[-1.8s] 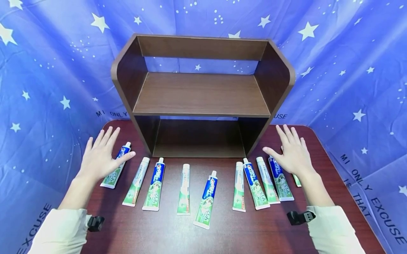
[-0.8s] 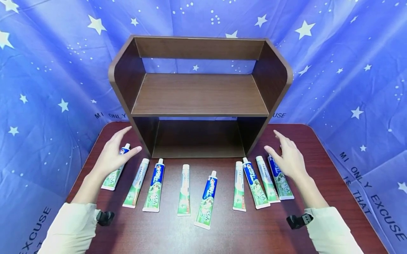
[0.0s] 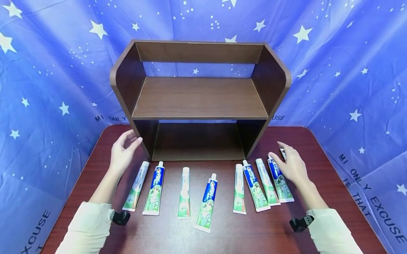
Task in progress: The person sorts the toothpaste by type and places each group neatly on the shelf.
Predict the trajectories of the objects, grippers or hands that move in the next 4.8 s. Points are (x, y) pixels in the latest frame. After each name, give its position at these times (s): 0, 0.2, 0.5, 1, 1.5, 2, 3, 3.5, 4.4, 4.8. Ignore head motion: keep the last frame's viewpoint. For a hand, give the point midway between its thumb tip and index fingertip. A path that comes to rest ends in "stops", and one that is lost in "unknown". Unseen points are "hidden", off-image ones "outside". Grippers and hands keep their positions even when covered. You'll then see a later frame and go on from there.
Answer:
white and green toothpaste tube: (284, 155) (284, 155) (284, 155) (292, 167) (293, 167) (293, 167) (291, 167) (292, 168) (291, 173) (281, 177)
right hand: (279, 148) (281, 150) (284, 153) (290, 155) (295, 161) (296, 162) (293, 165) (293, 165) (291, 170) (282, 175)

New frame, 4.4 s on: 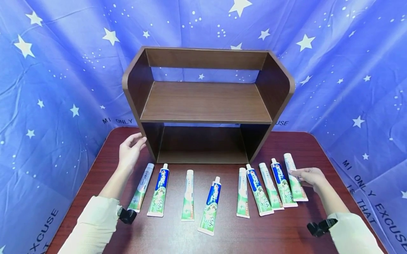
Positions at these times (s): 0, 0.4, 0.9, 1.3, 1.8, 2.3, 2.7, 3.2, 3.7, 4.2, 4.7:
white and green toothpaste tube: (294, 177) (285, 181) (272, 185) (264, 188) (257, 189) (256, 188) (256, 183) (255, 173) (259, 157) (259, 141) (253, 126)
right hand: (295, 174) (285, 179) (271, 182) (263, 184) (258, 185) (256, 184) (257, 180) (255, 169) (258, 152) (256, 135) (252, 119)

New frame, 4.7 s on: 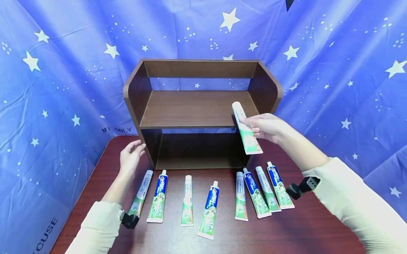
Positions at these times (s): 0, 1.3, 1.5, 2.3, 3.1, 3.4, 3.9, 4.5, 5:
white and green toothpaste tube: (245, 128) (237, 104) (237, 104) (237, 106) (239, 106) stops
right hand: (244, 122) (242, 98) (242, 98) (242, 99) (241, 101) (241, 101) (242, 99) (247, 114) (266, 135)

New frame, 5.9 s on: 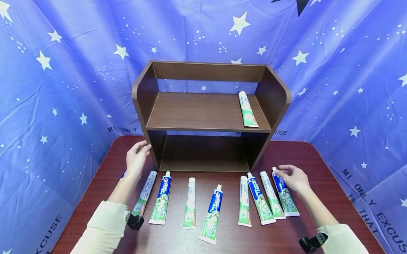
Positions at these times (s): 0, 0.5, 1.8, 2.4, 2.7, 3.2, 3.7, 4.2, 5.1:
blue and green Crest toothpaste tube: (285, 192) (285, 192) (283, 191) (285, 190) (285, 189) (283, 189) (274, 190) (264, 187) (251, 181)
right hand: (282, 171) (286, 179) (285, 190) (287, 189) (287, 187) (283, 187) (271, 188) (261, 184) (248, 177)

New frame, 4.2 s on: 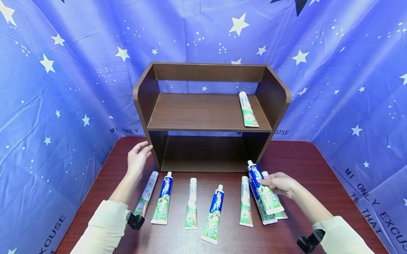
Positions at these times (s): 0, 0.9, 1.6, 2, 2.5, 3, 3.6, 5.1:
blue and green Crest toothpaste tube: (265, 187) (251, 181) (246, 172) (240, 166) (236, 159) (234, 155) stops
right hand: (262, 184) (249, 177) (244, 169) (239, 164) (236, 158) (236, 154) stops

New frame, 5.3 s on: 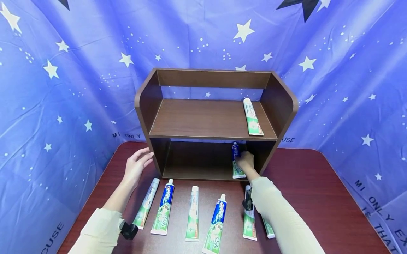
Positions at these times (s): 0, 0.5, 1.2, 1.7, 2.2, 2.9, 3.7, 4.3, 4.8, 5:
white and green toothpaste tube: (285, 225) (285, 225) (285, 225) (285, 225) (285, 225) (285, 225) (279, 219) (278, 218) (282, 218) (284, 218)
right hand: (241, 160) (241, 157) (242, 174) (254, 185) (267, 191) (275, 194) (280, 199) (279, 201) (281, 202) (282, 201)

